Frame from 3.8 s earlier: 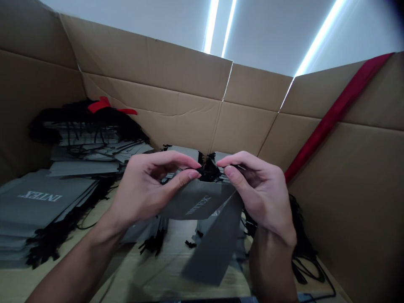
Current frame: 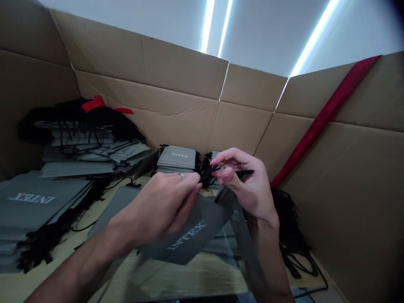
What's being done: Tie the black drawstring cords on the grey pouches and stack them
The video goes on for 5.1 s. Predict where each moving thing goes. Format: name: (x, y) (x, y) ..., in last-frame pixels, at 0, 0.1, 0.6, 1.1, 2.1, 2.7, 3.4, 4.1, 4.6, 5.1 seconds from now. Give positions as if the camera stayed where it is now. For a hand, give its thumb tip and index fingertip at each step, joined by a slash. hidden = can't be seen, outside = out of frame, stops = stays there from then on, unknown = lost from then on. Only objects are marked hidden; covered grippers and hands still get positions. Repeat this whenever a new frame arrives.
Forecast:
grey INTEX drawstring pouch: (184, 231) (184, 230) (185, 246) (187, 240) (181, 236) (173, 214) (177, 226) (209, 227) (206, 239) (207, 247)
grey INTEX drawstring pouch: (245, 244) (235, 236) (233, 244) (233, 224) (243, 222) (230, 205) hidden hidden hidden hidden
left hand: (197, 187)/(191, 203) (198, 187)/(192, 201) (202, 197)/(192, 216) (200, 195)/(201, 207) (198, 177)/(195, 192) (191, 168)/(186, 183) (202, 170)/(192, 192) (196, 173)/(199, 173) (197, 180)/(199, 180) (193, 193)/(197, 192)
right hand: (213, 170)/(212, 165) (204, 173)/(212, 170) (207, 169)/(212, 177) (205, 201)/(206, 185) (223, 164)/(222, 176) (218, 159)/(211, 164) (202, 170)/(199, 169) (207, 175)/(202, 172) (209, 180)/(204, 178) (208, 191)/(202, 190)

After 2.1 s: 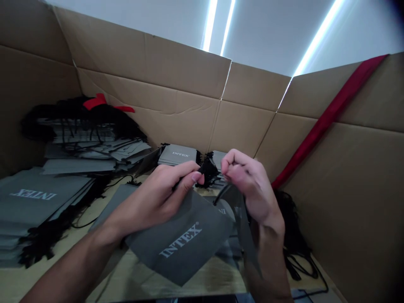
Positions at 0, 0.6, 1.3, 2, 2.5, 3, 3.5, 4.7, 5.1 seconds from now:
grey INTEX drawstring pouch: (180, 236) (173, 213) (177, 226) (208, 227) (206, 240) (206, 248) (194, 253) (184, 233) (181, 226)
grey INTEX drawstring pouch: (243, 223) (230, 206) hidden hidden hidden hidden hidden (240, 226) (233, 218)
left hand: (199, 177)/(196, 192) (192, 168)/(187, 182) (202, 169)/(192, 192) (196, 173)/(200, 172) (197, 180)/(199, 180) (193, 193)/(197, 192) (194, 193)/(200, 192) (204, 207)/(208, 219) (200, 198)/(199, 207)
right hand: (224, 164)/(223, 176) (219, 158)/(212, 164) (203, 170)/(200, 168) (208, 174)/(203, 171) (209, 179)/(204, 177) (208, 191)/(202, 190) (208, 189)/(204, 187) (203, 206)/(211, 195) (199, 213)/(205, 181)

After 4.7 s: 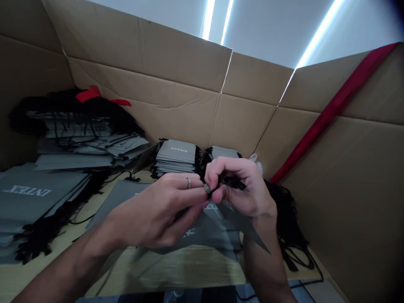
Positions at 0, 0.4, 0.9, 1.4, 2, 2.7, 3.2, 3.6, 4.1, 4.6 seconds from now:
grey INTEX drawstring pouch: (183, 229) (181, 222) (181, 230) (195, 255) (184, 265) (195, 262) (181, 211) (182, 206) (69, 147) (114, 186)
grey INTEX drawstring pouch: (241, 222) (234, 214) (238, 215) (239, 220) (234, 218) (236, 217) (246, 222) (232, 225) (222, 236) (212, 240)
left hand: (204, 202)/(208, 215) (200, 194)/(199, 202) (201, 181)/(198, 195) (208, 196)/(193, 213) (204, 187)/(194, 208) (206, 197)/(187, 216) (199, 168)/(182, 182) (176, 178)/(169, 177) (125, 161)/(117, 157) (101, 188)/(101, 193)
right hand: (203, 201)/(211, 190) (199, 209)/(205, 175) (197, 192)/(201, 180) (207, 183)/(207, 183) (202, 188)/(201, 165) (209, 186)/(207, 180) (200, 187)/(209, 176) (201, 178)/(206, 182) (168, 178)/(178, 193) (152, 191)/(164, 205)

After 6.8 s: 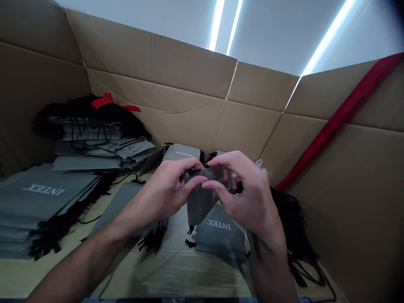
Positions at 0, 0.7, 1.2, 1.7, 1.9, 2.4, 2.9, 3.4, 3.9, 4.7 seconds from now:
grey INTEX drawstring pouch: (251, 240) (248, 232) (246, 228) (241, 219) (237, 216) (236, 235) (213, 218) (229, 230) (223, 241) (231, 222)
grey INTEX drawstring pouch: (201, 200) (194, 186) (199, 181) (209, 190) (210, 188) hidden (194, 180) (202, 185) (178, 186) (182, 196)
left hand: (205, 177)/(204, 179) (201, 173)/(206, 174) (199, 176)/(203, 186) (204, 181)/(208, 192) (200, 179)/(205, 190) (188, 153)/(183, 181) (193, 160)/(185, 187) (193, 150)/(183, 180) (184, 146)/(182, 182) (204, 173)/(204, 176)
right hand: (202, 180)/(206, 171) (205, 177)/(209, 172) (199, 178)/(207, 172) (208, 186)/(214, 179) (203, 194)/(211, 178) (185, 195)/(198, 182) (183, 187)/(200, 184) (182, 194)/(199, 183) (172, 199)/(186, 189) (209, 162)/(212, 161)

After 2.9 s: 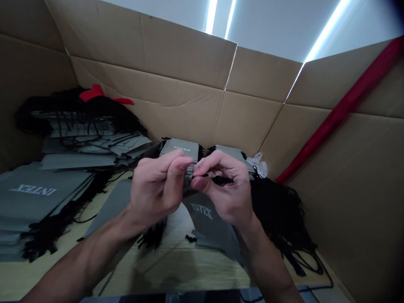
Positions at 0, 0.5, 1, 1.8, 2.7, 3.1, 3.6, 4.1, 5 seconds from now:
grey INTEX drawstring pouch: (213, 221) (232, 232) (225, 244) (234, 224) (235, 240) (240, 239) (240, 228) (230, 221) (238, 228)
grey INTEX drawstring pouch: (188, 183) (188, 192) (176, 192) (178, 201) (182, 209) (184, 196) (183, 201) (186, 217) (188, 229)
left hand: (190, 156)/(182, 185) (190, 144)/(180, 178) (179, 140)/(179, 180) (203, 169)/(203, 173) (197, 164)/(205, 166) (196, 165)/(203, 164) (196, 165)/(204, 167) (208, 169)/(207, 185) (210, 180)/(203, 193)
right hand: (179, 187)/(198, 182) (179, 194)/(197, 181) (167, 200)/(184, 187) (208, 158)/(211, 157) (225, 159)/(218, 158) (216, 166)/(215, 171) (216, 164)/(218, 160) (215, 167)/(210, 174) (202, 170)/(205, 171)

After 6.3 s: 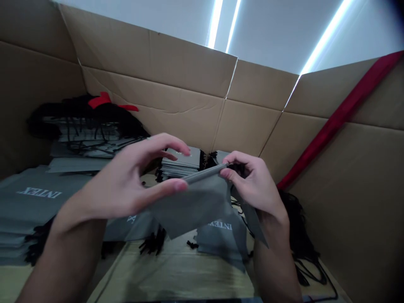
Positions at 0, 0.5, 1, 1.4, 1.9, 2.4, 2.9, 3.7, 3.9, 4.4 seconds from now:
grey INTEX drawstring pouch: (251, 217) (254, 231) (256, 233) (245, 221) (249, 223) (253, 230) (244, 220) (249, 220) (252, 221) (254, 214)
grey INTEX drawstring pouch: (189, 202) (195, 227) (193, 225) (194, 228) (199, 226) (213, 267) (210, 261) (208, 247) (183, 256) (174, 260)
left hand: (188, 185)/(189, 167) (205, 177)/(213, 172) (209, 182)/(212, 184) (209, 188)/(207, 201) (212, 189)/(210, 201) (215, 205)/(205, 224) (215, 200)/(212, 218) (209, 182)/(206, 198) (211, 183)/(207, 195) (205, 170)/(196, 198)
right hand: (218, 170)/(221, 171) (215, 179)/(215, 168) (207, 191)/(215, 183) (210, 196)/(219, 184) (210, 195)/(214, 185) (219, 199)/(219, 193) (219, 211)/(218, 191) (213, 189)/(214, 169) (217, 179)/(221, 172) (236, 169)/(228, 179)

